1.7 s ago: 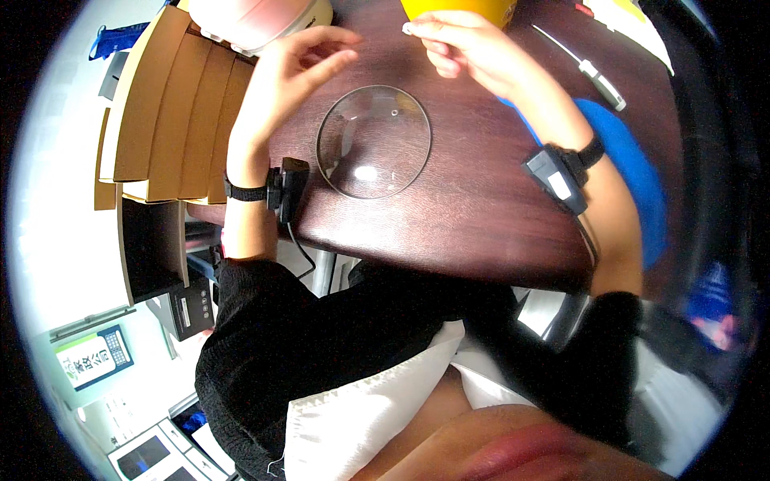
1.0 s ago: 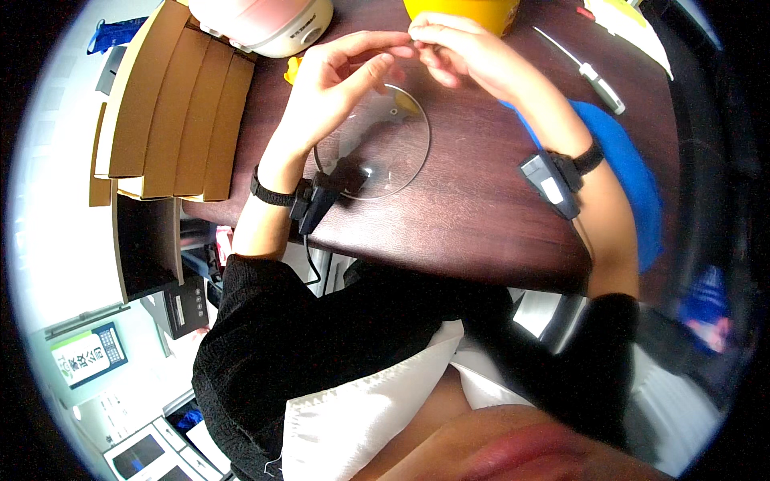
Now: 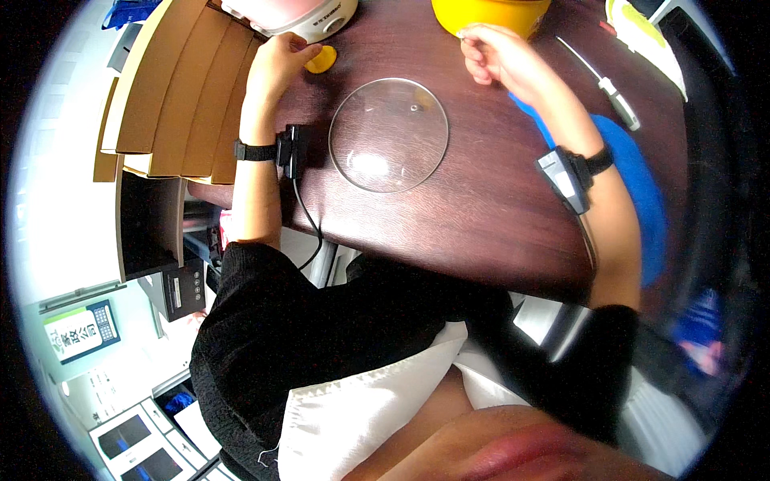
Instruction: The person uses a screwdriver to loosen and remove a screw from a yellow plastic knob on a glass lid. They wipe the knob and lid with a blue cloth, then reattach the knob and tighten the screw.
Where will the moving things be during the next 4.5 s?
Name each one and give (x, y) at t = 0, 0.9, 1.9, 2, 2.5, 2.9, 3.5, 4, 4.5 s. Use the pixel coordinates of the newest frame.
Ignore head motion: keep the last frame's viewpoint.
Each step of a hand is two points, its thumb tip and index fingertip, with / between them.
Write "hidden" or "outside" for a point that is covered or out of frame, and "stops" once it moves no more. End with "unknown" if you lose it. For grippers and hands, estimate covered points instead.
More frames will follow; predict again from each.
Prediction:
round glass lid: (389, 135) (389, 135) (388, 120) (385, 117) (316, 68) (315, 69) (385, 61) (379, 68) (376, 92)
yellow plastic knob: (319, 58) (380, 126) (373, 111) (367, 108) (307, 67) (304, 71) (368, 58) (366, 62) (378, 74)
small screw with white washer: (461, 34) (460, 37) (462, 36) (461, 35) (416, 46) (416, 45) (463, 13) (453, 26) (446, 33)
left hand: (321, 45)/(305, 44) (372, 140)/(368, 113) (381, 174)/(391, 99) (378, 172)/(387, 96) (262, 65)/(321, 42) (239, 64)/(321, 45) (300, 49)/(416, 35) (264, 55)/(410, 39) (284, 50)/(425, 55)
right hand: (463, 28)/(471, 48) (455, 35)/(469, 50) (454, 32)/(468, 48) (454, 32)/(468, 48) (419, 39)/(425, 65) (418, 42)/(415, 57) (469, 12)/(456, 25) (456, 30)/(445, 35) (451, 34)/(442, 44)

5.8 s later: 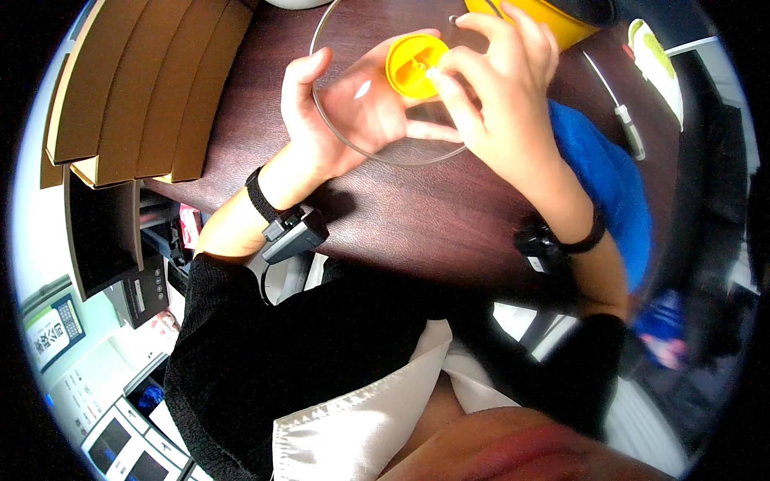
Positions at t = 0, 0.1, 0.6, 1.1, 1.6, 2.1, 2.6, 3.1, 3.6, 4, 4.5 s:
round glass lid: (413, 67) (412, 67) (420, 75) (422, 77) (424, 80) (424, 83) (424, 91) (426, 94) (431, 96) (434, 99) (437, 101)
yellow plastic knob: (417, 66) (417, 66) (422, 74) (423, 76) (425, 78) (425, 83) (423, 90) (424, 92) (426, 90) (430, 95) (433, 97)
small screw with white washer: (431, 73) (427, 76) (425, 83) (425, 84) (431, 85) (431, 87) (432, 94) (434, 97) (440, 96) (444, 99) (447, 101)
left hand: (307, 37)/(435, 35) (311, 39)/(436, 33) (332, 55)/(440, 42) (339, 58)/(443, 44) (344, 61)/(448, 46) (353, 56)/(448, 56) (363, 60)/(444, 64) (382, 67)/(443, 70) (413, 103)/(447, 67) (434, 156)/(452, 70) (435, 171)/(448, 64)
right hand: (443, 80)/(451, 70) (440, 82)/(447, 69) (433, 90)/(441, 79) (434, 91)/(447, 83) (440, 92)/(458, 86) (442, 93)/(456, 90) (438, 97)/(454, 96) (436, 100)/(454, 98) (443, 98)/(457, 95) (449, 101)/(460, 97) (450, 102)/(464, 101)

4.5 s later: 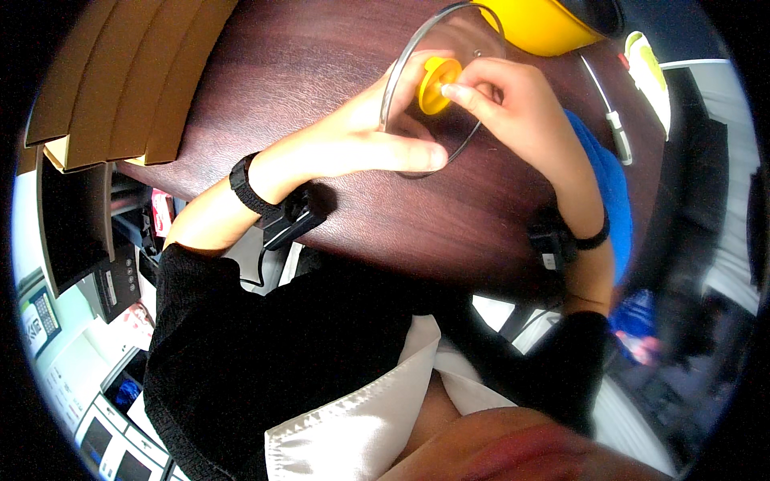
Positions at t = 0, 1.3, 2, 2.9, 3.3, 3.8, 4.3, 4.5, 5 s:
round glass lid: (443, 89) (444, 90) (441, 88) (442, 86) (442, 90) (442, 87) (442, 72) (442, 76) (438, 68)
yellow plastic knob: (439, 84) (439, 87) (439, 84) (441, 83) (442, 89) (443, 85) (443, 72) (445, 76) (442, 69)
small screw with white washer: (446, 90) (450, 91) (446, 89) (448, 86) (448, 90) (448, 85) (448, 70) (449, 73) (446, 64)
left hand: (441, 161)/(454, 53) (410, 126)/(455, 71) (410, 111)/(454, 70) (408, 100)/(452, 68) (407, 92)/(452, 72) (398, 70)/(451, 68) (381, 36)/(451, 58) (381, 40)/(451, 60) (369, 30)/(448, 47)
right hand: (451, 92)/(464, 92) (454, 92)/(462, 102) (450, 91)/(458, 100) (453, 90)/(455, 94) (454, 92)/(450, 100) (465, 86)/(464, 93) (500, 36)/(506, 24) (508, 39)/(504, 20) (513, 43)/(519, 15)

